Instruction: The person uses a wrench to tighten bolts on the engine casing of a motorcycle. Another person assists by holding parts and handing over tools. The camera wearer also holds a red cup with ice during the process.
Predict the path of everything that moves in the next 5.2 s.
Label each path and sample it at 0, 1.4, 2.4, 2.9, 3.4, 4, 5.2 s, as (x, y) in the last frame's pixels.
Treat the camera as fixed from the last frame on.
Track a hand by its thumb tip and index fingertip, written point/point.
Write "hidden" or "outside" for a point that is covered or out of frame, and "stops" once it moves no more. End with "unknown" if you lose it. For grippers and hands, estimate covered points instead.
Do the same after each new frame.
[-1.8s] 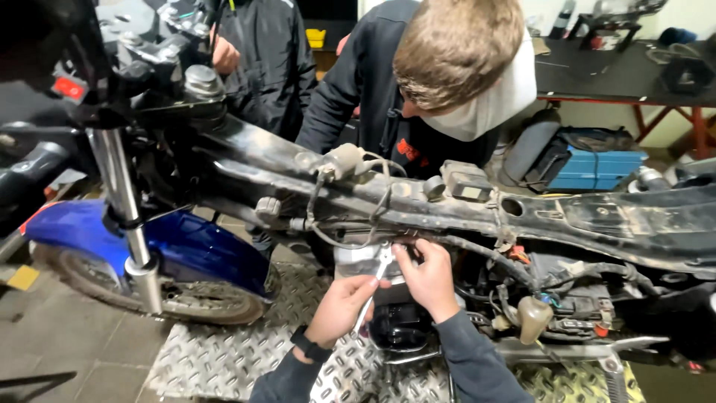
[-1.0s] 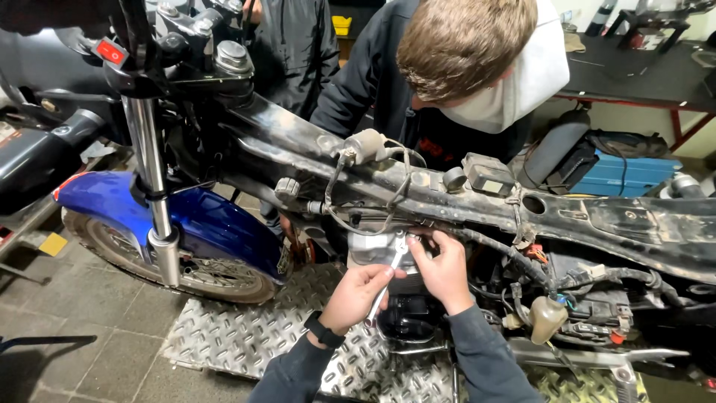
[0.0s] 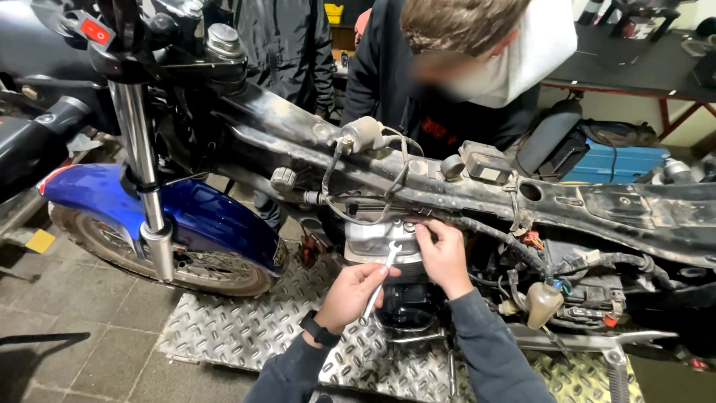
silver combination wrench: (379, 284) (379, 280) (387, 272) (397, 253) (392, 251) (389, 248) (395, 245)
left hand: (385, 269)/(400, 275) (382, 267)/(397, 273) (395, 257)/(408, 263) (410, 243)/(404, 221) (407, 252)/(404, 235) (409, 247)/(404, 232) (412, 239)/(402, 215)
right hand: (416, 225)/(412, 218) (404, 231)/(422, 227) (411, 229)/(411, 226) (415, 233)/(417, 223) (411, 236)/(421, 224) (429, 224)/(429, 214) (414, 228)/(419, 209)

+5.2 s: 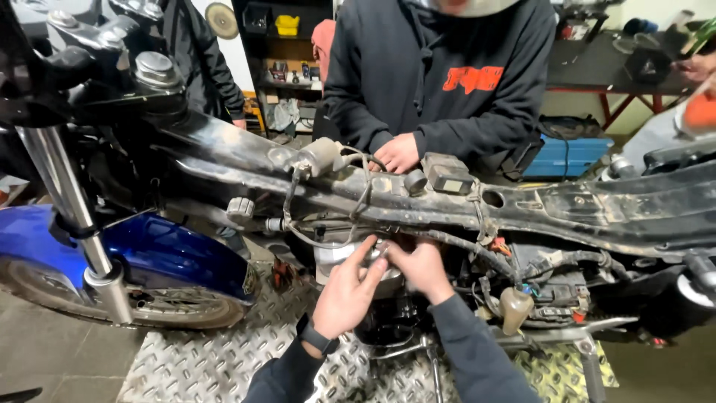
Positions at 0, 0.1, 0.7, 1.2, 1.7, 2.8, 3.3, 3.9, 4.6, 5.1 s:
silver combination wrench: (367, 266) (367, 267) (367, 265) (367, 261) (350, 280) (374, 335) (377, 339) (382, 331) (373, 327) hidden
left hand: (383, 259)/(372, 233) (385, 265)/(373, 237) (385, 259)/(371, 232) (376, 255)/(377, 239) (356, 280)/(368, 280) (384, 329)/(393, 336) (388, 334)/(398, 339) (392, 333)/(401, 338) (377, 331)/(386, 332) unknown
right hand: (386, 244)/(389, 223) (383, 244)/(391, 224) (392, 240)/(393, 223) (388, 242)/(399, 217) (390, 239)/(389, 232) (380, 241)/(382, 233) (374, 241)/(382, 231) (383, 241)/(384, 236) stops

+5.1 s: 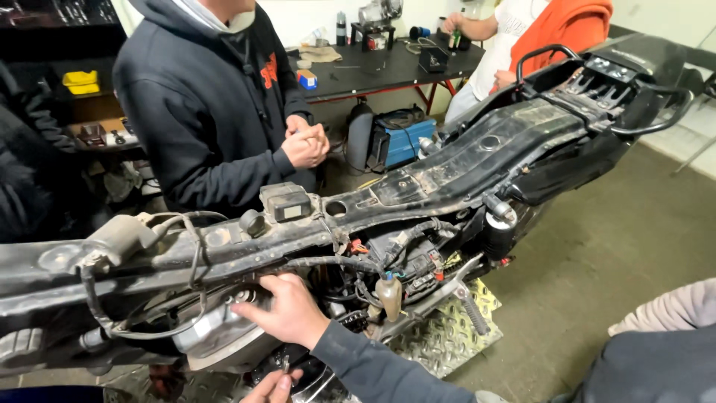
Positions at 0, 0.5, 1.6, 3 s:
silver combination wrench: hidden hidden (294, 255) (69, 129)
right hand: (238, 303)/(248, 291) (241, 301)/(248, 287) (258, 299)/(253, 276) (391, 268)/(381, 259)

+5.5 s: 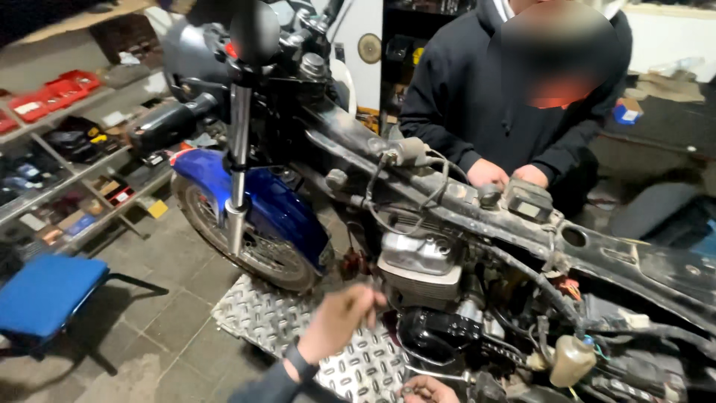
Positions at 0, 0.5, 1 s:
silver combination wrench: (365, 294) (330, 375) outside
left hand: (370, 295)/(379, 309) outside/(326, 399) outside

